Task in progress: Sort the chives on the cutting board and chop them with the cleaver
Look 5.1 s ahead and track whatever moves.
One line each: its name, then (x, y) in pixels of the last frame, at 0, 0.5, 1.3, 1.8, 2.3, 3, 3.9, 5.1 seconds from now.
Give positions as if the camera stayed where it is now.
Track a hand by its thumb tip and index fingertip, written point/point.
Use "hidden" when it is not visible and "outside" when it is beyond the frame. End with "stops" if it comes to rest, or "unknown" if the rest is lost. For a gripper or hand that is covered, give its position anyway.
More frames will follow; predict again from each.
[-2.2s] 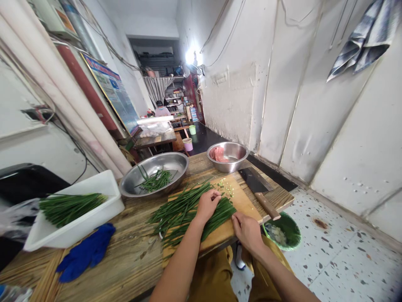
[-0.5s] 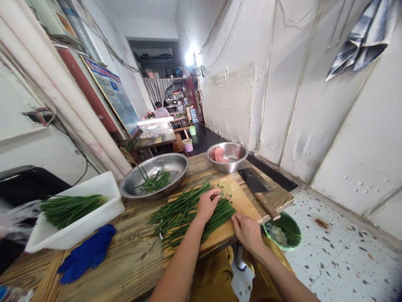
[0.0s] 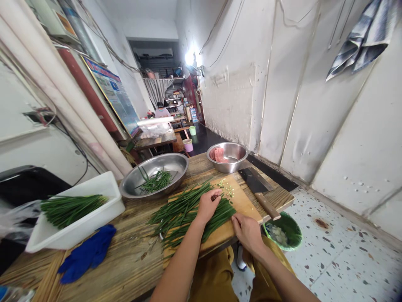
left hand: (219, 197)/(222, 190) (219, 198)/(223, 190) (218, 197)/(220, 195) (219, 197)/(221, 198) (219, 197)/(222, 198) (219, 198)/(222, 198) (215, 198)/(216, 196) (217, 198)/(221, 194)

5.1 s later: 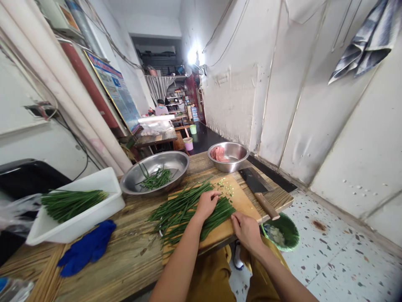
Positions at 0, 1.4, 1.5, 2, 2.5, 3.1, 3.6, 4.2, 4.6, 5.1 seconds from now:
bunch of chives on a bamboo skewer: (215, 216) (214, 217) (214, 217) (215, 217) (215, 217) (215, 216) (215, 216) (214, 215) (218, 207) (213, 213)
left hand: (217, 197)/(221, 193) (218, 196)/(221, 197) (218, 196)/(221, 197) (218, 196)/(221, 198) (218, 196)/(221, 197) (219, 197)/(221, 198) (219, 198)/(223, 199) (218, 195)/(220, 197) (227, 210)/(220, 189) (218, 195)/(219, 192)
right hand: (233, 216)/(232, 221) (234, 216)/(232, 221) (233, 216)/(232, 221) (233, 216)/(232, 221) (233, 216)/(232, 221) (233, 216)/(232, 221) (233, 216)/(232, 221) (234, 212)/(234, 217) (233, 210)/(231, 212) (231, 214)/(227, 214)

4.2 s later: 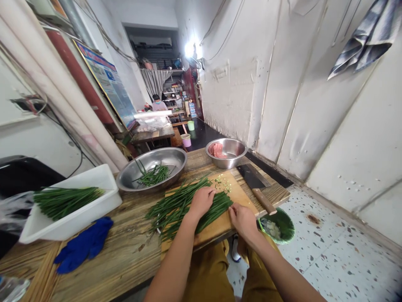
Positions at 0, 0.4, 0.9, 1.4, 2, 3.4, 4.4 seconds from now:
cleaver with wooden handle: (254, 182) (254, 182) (254, 182) (254, 182) (252, 179) (236, 201) (233, 199)
bunch of chives on a bamboo skewer: (212, 211) (218, 200) (207, 210) (210, 206) (197, 207) (180, 210) (180, 210)
left hand: (216, 191)/(219, 193) (225, 206)/(218, 186) (216, 191)/(217, 188) (220, 198)/(220, 190) (223, 205)/(224, 195) stops
right hand: (232, 207)/(232, 212) (231, 206)/(229, 207) (229, 209)/(225, 210) (234, 203)/(234, 205) (258, 192)/(259, 186) (254, 215)/(258, 218) (248, 211)/(251, 214)

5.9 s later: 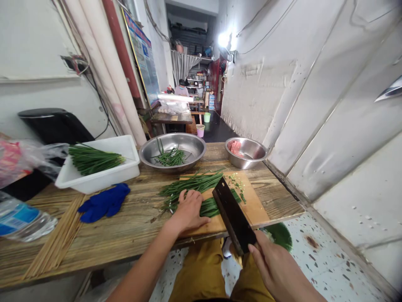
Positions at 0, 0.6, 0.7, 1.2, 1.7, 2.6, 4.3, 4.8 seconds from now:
cleaver with wooden handle: (234, 216) (206, 219) (204, 219) (204, 212) (203, 203) (288, 213) hidden hidden
handful of chive tips: hidden hidden hidden hidden (168, 213) (166, 206) (161, 123) (172, 156)
left hand: (210, 219)/(204, 202) (199, 221)/(196, 205) (199, 219)/(196, 205) (199, 215)/(199, 207) (198, 212)/(198, 214) (186, 209)/(193, 204) (174, 130)/(172, 119) (191, 157)/(190, 157)
right hand: (251, 244)/(246, 241) (233, 248)/(229, 247) (232, 248)/(228, 249) (230, 248)/(226, 241) (224, 239)/(223, 240) (268, 244)/(261, 238) unknown

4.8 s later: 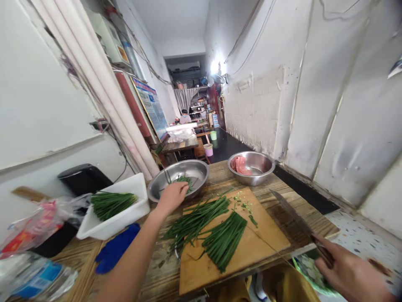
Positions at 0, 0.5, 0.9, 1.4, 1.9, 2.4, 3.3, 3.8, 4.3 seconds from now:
cleaver with wooden handle: hidden (282, 211) (266, 214) (260, 228) (260, 228) (260, 228) (260, 228) (260, 228) hidden
bunch of chives on a bamboo skewer: (225, 239) (225, 239) (225, 239) (225, 237) (230, 227) (228, 213) (199, 270) (182, 286) (113, 225)
left hand: (189, 188)/(190, 187) (220, 255)/(212, 233) (204, 264)/(200, 247) (192, 254)/(198, 248) (214, 221)/(217, 209) (197, 227)/(200, 217) (204, 269)/(214, 246) (187, 292)/(205, 265) (114, 273)/(124, 274)

